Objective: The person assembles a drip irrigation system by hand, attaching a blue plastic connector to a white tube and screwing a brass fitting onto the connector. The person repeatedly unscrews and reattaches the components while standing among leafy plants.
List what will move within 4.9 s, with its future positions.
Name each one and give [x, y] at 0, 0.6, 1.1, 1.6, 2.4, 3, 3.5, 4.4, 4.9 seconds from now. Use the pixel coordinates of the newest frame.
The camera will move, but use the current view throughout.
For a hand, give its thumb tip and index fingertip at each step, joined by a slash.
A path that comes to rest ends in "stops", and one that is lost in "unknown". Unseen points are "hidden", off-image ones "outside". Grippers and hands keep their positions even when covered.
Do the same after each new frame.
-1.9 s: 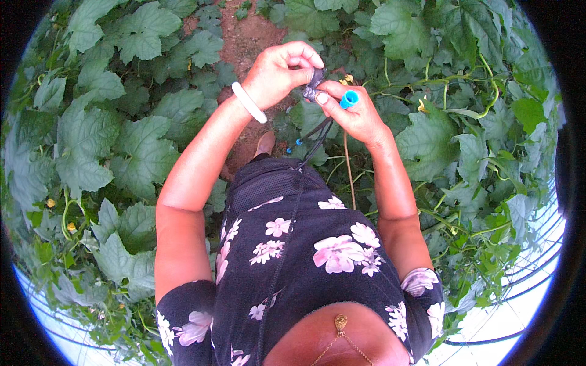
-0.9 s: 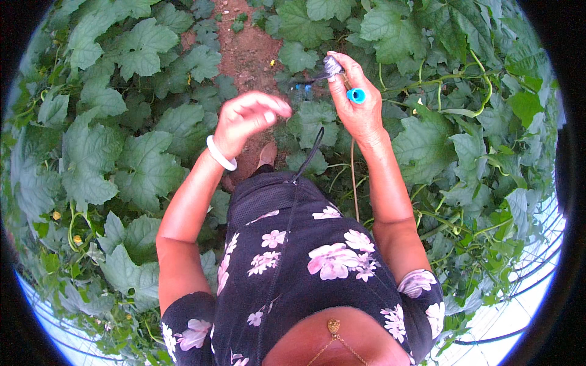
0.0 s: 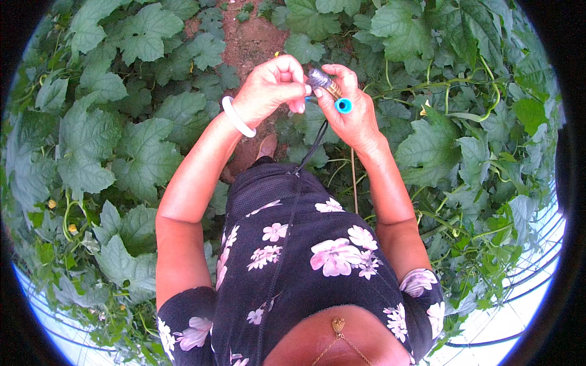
white spray tube with blue connector: [343, 105] [339, 105] [342, 106] [344, 107] [345, 94] [326, 100] [317, 99] stops
hose with brass fitting: [331, 88] [329, 87] [328, 92] [321, 103] [330, 71] [323, 76] [317, 79] stops
dark plastic sealing strip: [318, 79] [312, 80] [310, 85] [305, 97] [340, 58] [315, 68] [314, 75] stops
left hand: [308, 90]/[307, 80] [306, 92]/[298, 87] [305, 98]/[301, 97] [306, 88]/[308, 87] [323, 99]/[330, 80] [316, 81]/[308, 80] [308, 89]/[302, 88] [296, 109]/[292, 105] [311, 88]/[310, 88]
right hand: [318, 92]/[329, 68] [316, 93]/[330, 67] [314, 98]/[326, 75] [312, 110]/[323, 102] [322, 76]/[326, 60] [316, 84]/[327, 65] [316, 88]/[331, 52] [319, 88]/[329, 58] [317, 89]/[324, 67]

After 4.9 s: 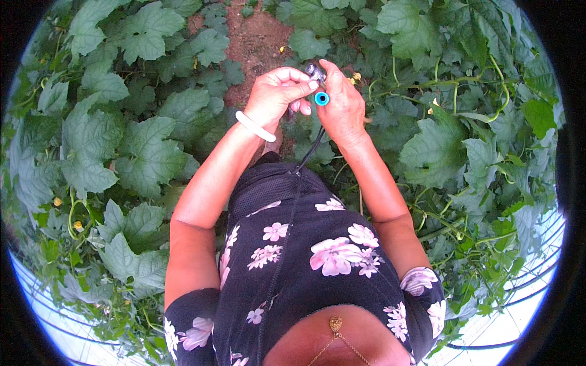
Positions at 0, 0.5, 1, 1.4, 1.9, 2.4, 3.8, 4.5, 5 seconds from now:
white spray tube with blue connector: [321, 98] [318, 101] [333, 103] [341, 107] [340, 118] [338, 121] [343, 117] [342, 122] [350, 129]
hose with brass fitting: [319, 77] [316, 80] [320, 87] [324, 89] [326, 96] [326, 99] [327, 104] [325, 109] [331, 112]
dark plastic sealing strip: [314, 73] [312, 76] [312, 79] [316, 83] [319, 92] [319, 94] [320, 101] [319, 106] [325, 109]
left hand: [313, 85]/[312, 85] [304, 80]/[303, 80] [307, 87]/[304, 82] [309, 98]/[305, 87] [305, 97]/[307, 84] [305, 101]/[303, 95] [307, 107]/[311, 96] [309, 103]/[306, 99] [318, 101]/[322, 104]
right hand: [320, 86]/[326, 63] [318, 89]/[321, 64] [311, 94]/[319, 78] [312, 96]/[321, 86] [313, 103]/[321, 92] [313, 105]/[321, 95] [312, 110]/[321, 104] [310, 116]/[321, 109] [314, 117]/[323, 107]

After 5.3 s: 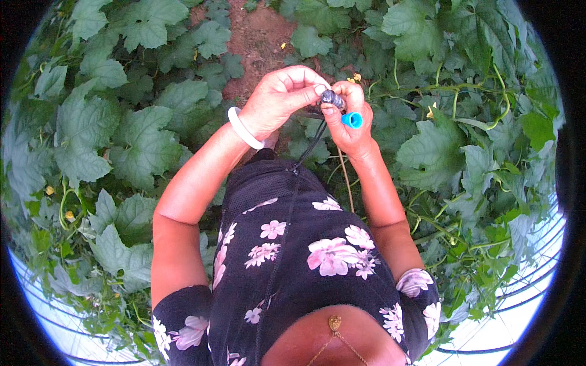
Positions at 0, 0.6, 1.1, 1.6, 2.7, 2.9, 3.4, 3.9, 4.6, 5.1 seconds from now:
white spray tube with blue connector: [353, 120] [349, 116] [330, 113] [323, 114] [342, 116] [342, 116] [334, 121] [328, 122] [339, 122] [329, 124]
hose with brass fitting: [336, 101] [336, 94] [322, 91] [316, 93] [325, 99] [325, 98] [319, 103] [317, 101] [325, 102] [317, 102]
dark plastic sealing strip: [330, 97] [331, 89] [320, 89] [313, 91] [320, 96] [321, 95] [316, 101] [315, 99] [319, 100] [314, 100]
left hand: [322, 89]/[327, 91] [314, 95]/[320, 84] [309, 90]/[313, 86] [307, 91]/[308, 90] [302, 101]/[310, 90] [302, 107]/[309, 94] [306, 102]/[306, 100] [314, 117]/[314, 110] [303, 102]/[307, 92] [302, 107]/[302, 100]
right hand: [318, 104]/[331, 90] [319, 98]/[328, 83] [310, 97]/[321, 81] [308, 100]/[316, 83] [308, 104]/[316, 91] stops

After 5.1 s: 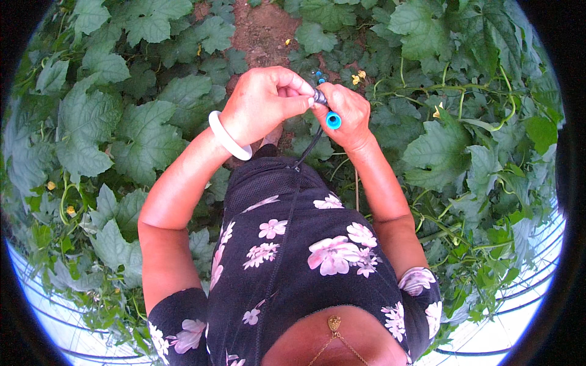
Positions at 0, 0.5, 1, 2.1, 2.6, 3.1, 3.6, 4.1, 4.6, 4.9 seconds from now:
white spray tube with blue connector: [333, 121] [340, 119] [344, 118] [347, 117] [348, 115] [344, 116] [344, 109] [345, 108] [348, 115] [346, 116]
hose with brass fitting: [321, 98] [325, 99] [328, 99] [330, 97] [328, 94] [326, 95] [331, 88] [329, 89] [332, 98] [331, 98]
dark plastic sealing strip: [319, 96] [320, 96] [323, 95] [328, 96] [324, 93] [321, 93] [326, 86] [325, 86] [327, 97] [325, 97]
left hand: [306, 103]/[306, 96] [300, 93]/[297, 92] [308, 94]/[313, 81] [314, 95]/[316, 83] [314, 102]/[320, 88] [307, 92]/[305, 88] [310, 96]/[309, 90] [311, 102]/[315, 92] [314, 107]/[309, 105] [305, 104]/[298, 109]
right hand: [310, 103]/[320, 90] [311, 104]/[323, 90] [313, 102]/[323, 91] [315, 104]/[326, 91] [315, 101]/[327, 88] [312, 101]/[324, 90] [316, 93]/[328, 83] [314, 96]/[328, 83] [314, 103]/[328, 94] [318, 100]/[332, 92]

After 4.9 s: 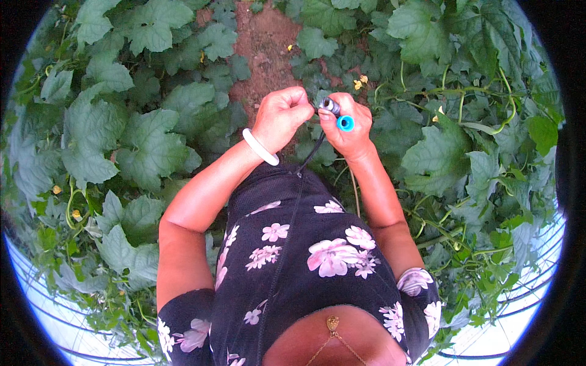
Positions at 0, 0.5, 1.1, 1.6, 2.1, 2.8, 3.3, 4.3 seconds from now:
white spray tube with blue connector: [345, 124] [369, 100] [274, 49] [263, 49] [264, 26] [262, 18] [264, 16] [288, 8]
hose with brass fitting: [331, 106] [359, 75] [361, 77] [346, 86] [351, 98] [338, 94] [333, 87] [335, 87]
dark plastic sealing strip: [325, 105] [336, 77] [348, 81] [341, 85] [348, 95] [334, 92] [327, 89] [333, 86]
left hand: [305, 111]/[298, 117] [314, 87]/[332, 99] [316, 66]/[313, 68] [298, 67]/[297, 68] [285, 45]/[288, 45] [288, 35]/[289, 30] [308, 49]/[297, 34] [317, 28]/[319, 49]
right hand: [317, 108]/[331, 101] [344, 75]/[347, 73] [356, 79]/[349, 82] [335, 90]/[343, 86] [340, 99]/[347, 101] [326, 98]/[343, 102] [322, 92]/[340, 96] [323, 90]/[337, 87]

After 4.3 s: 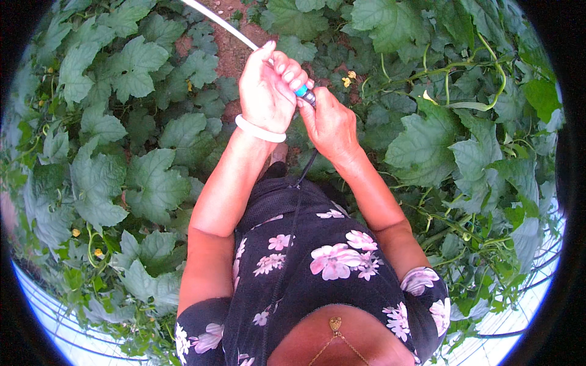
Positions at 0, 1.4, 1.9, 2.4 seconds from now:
white spray tube with blue connector: [240, 36] [217, 13] [238, 15] [250, 17]
hose with brass fitting: [310, 99] [318, 109] [318, 104] [312, 100]
dark plastic sealing strip: [308, 98] [315, 111] [317, 143] [312, 146]
left hand: [273, 47]/[280, 68] [288, 55]/[292, 74] [281, 46]/[295, 71] [276, 37]/[293, 63]
right hand: [298, 104]/[312, 98] [307, 115]/[318, 111] [305, 109]/[320, 106] [298, 109]/[315, 102]

